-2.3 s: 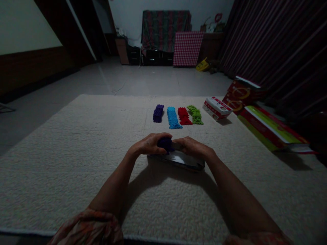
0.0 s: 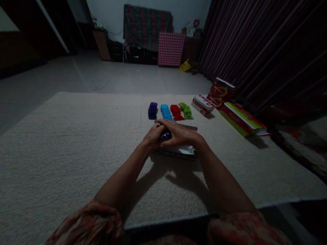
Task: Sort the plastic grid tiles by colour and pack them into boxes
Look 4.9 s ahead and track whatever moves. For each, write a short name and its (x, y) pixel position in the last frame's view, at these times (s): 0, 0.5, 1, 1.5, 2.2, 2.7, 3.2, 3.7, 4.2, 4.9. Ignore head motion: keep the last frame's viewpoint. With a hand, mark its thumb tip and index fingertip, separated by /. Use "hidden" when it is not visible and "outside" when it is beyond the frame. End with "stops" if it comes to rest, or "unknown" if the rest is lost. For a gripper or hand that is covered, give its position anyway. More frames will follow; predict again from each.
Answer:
bunch of purple grid tiles: (165, 135) (170, 135) (167, 137) (167, 131) (168, 129) (163, 121) (162, 120) (161, 120) (159, 120) (155, 118)
small stack of purple grid tiles: hidden hidden hidden hidden hidden hidden hidden hidden (168, 123) (165, 143)
left hand: (170, 125)/(170, 124) (172, 123)/(169, 123) (169, 122)/(171, 124) (165, 122)/(167, 122) (170, 126)/(167, 119) (165, 118)/(162, 109) (162, 116)/(160, 111) (159, 113)/(159, 112) (157, 114)/(156, 112) (152, 112)/(152, 110)
right hand: (164, 142)/(155, 121) (167, 139)/(164, 124) (167, 142)/(162, 123) (169, 136)/(164, 119) (177, 125)/(175, 109) (169, 115)/(166, 115) (169, 117)/(168, 116) (168, 121)/(168, 115) (168, 125)/(166, 121) (169, 148)/(164, 142)

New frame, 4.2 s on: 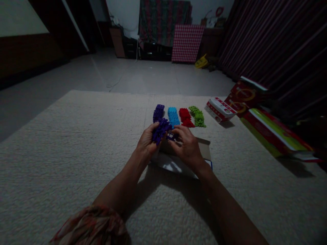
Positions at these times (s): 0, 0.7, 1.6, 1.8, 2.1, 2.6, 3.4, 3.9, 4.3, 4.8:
small stack of purple grid tiles: (172, 136) (166, 161) (163, 160) (162, 160) hidden hidden (163, 160) stops
right hand: (171, 139)/(170, 134) (170, 169)/(164, 160) (168, 164)/(169, 171) (168, 164)/(166, 169) (161, 163)/(158, 163) (156, 159)/(152, 163) (163, 145)/(166, 129) (161, 147)/(164, 133) (163, 147)/(165, 135) (165, 148)/(168, 136)

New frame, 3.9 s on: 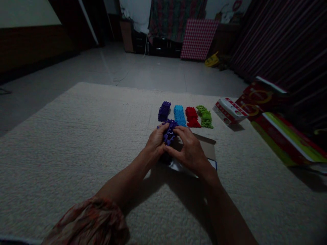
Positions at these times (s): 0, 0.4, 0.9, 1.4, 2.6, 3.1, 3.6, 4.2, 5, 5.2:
bunch of purple grid tiles: (170, 132) (170, 132) (172, 133) (174, 132) (158, 116) (160, 116) (160, 121) (161, 121) (158, 116) (159, 115)
left hand: (170, 123)/(167, 124) (168, 123)/(166, 123) (169, 124)/(168, 123) (170, 125)/(171, 123) (161, 114)/(158, 108) (159, 111)/(157, 108) (160, 115)/(159, 112) (163, 117)/(162, 112) stops
right hand: (166, 145)/(169, 131) (167, 146)/(171, 133) (170, 146)/(174, 135) (183, 135)/(182, 129) (171, 115)/(167, 114) (166, 138)/(163, 144) (166, 145)/(160, 146) (170, 118)/(167, 116) (170, 109)/(165, 106) (167, 101)/(168, 99)

